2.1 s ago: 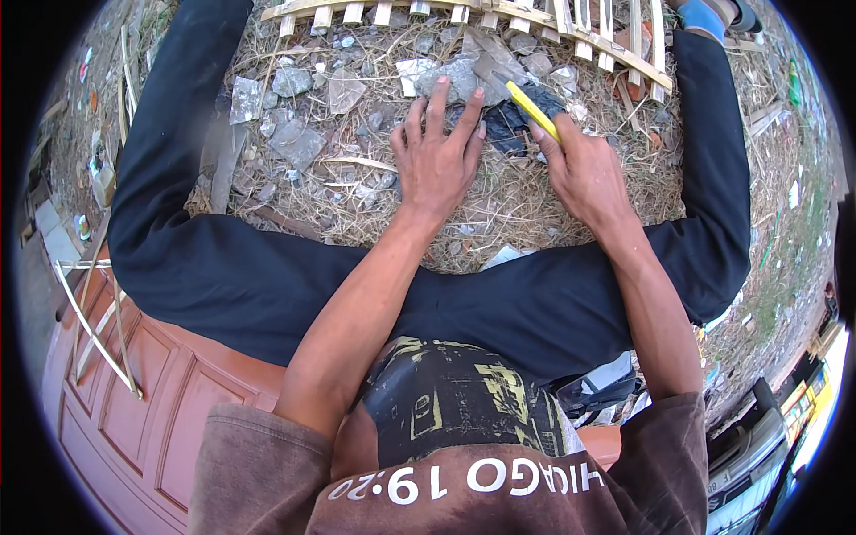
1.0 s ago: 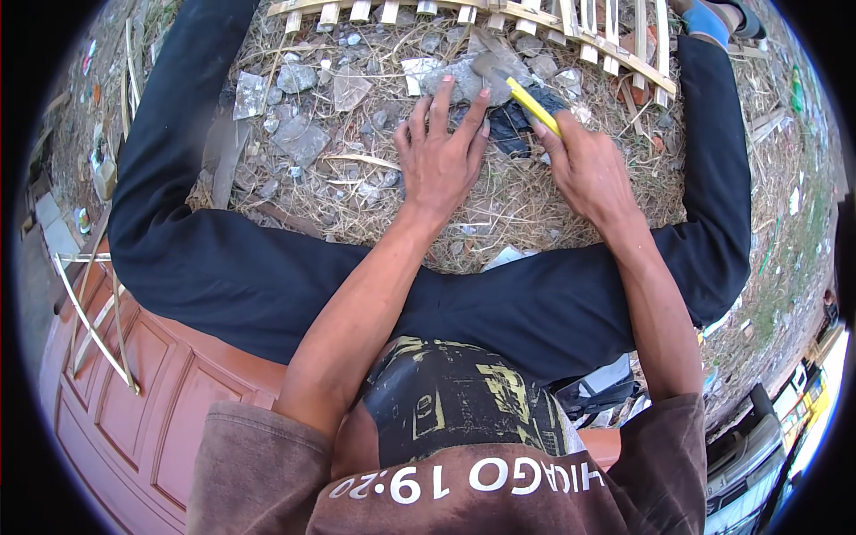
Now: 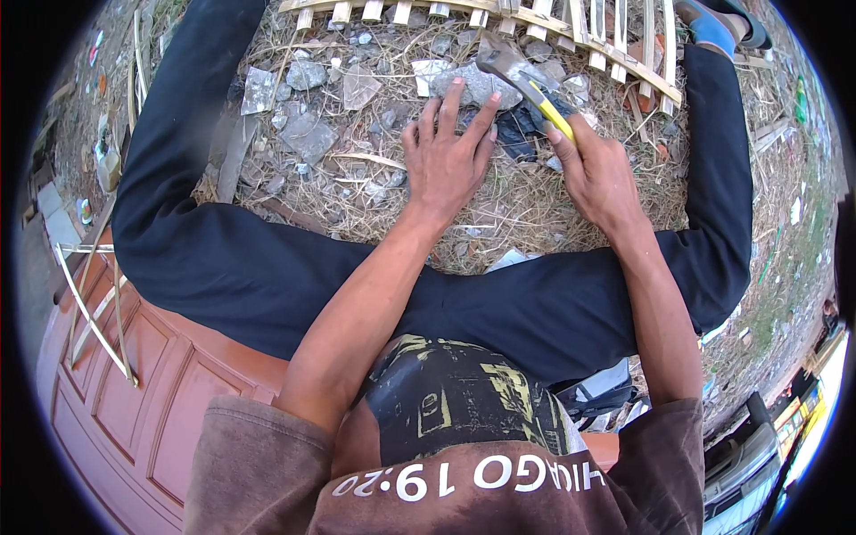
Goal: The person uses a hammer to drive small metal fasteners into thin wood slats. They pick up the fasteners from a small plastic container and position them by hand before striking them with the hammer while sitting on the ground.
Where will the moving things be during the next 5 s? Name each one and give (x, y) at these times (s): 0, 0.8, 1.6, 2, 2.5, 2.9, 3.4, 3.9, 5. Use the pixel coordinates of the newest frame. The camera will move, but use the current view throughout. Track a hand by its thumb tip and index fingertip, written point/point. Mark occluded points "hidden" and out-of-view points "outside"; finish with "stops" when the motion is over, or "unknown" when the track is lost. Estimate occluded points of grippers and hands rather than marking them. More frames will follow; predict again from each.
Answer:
claw hammer with yellow and black handle: (556, 118) (546, 113) (555, 120) (547, 120) (602, 99) (613, 82) (612, 67) (609, 68) (561, 133)
left hand: (487, 137)/(496, 100) (490, 135)/(501, 102) (489, 131)/(500, 103) (489, 132)/(504, 103) (478, 116)/(467, 77) (481, 114)/(473, 76) (479, 95)/(478, 81) (476, 96)/(460, 64) (375, 29)/(362, 18)
right hand: (545, 131)/(566, 143) (545, 129)/(569, 140) (549, 134)/(570, 152) (548, 129)/(568, 147) (586, 120)/(593, 146) (587, 99)/(585, 131) (591, 93)/(585, 125) (589, 96)/(584, 131) (542, 153)/(555, 143)

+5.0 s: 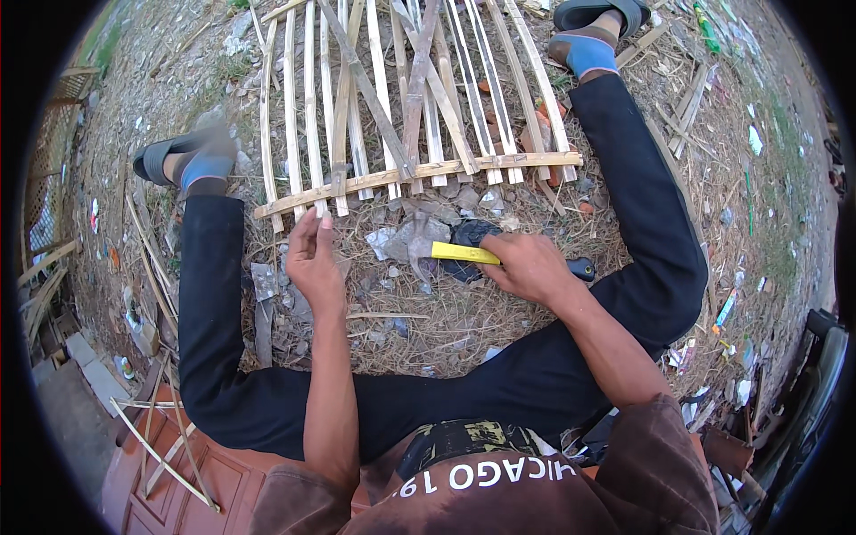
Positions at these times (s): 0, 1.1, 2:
claw hammer with yellow and black handle: (481, 255) (453, 264) (453, 264)
small metal nail: hidden (317, 224) (359, 230)
left hand: (327, 219)/(315, 210) (308, 228)/(305, 227) (342, 227)/(359, 220)
right hand: (484, 266)/(492, 252) (398, 187)/(399, 167) (370, 235)/(365, 223)

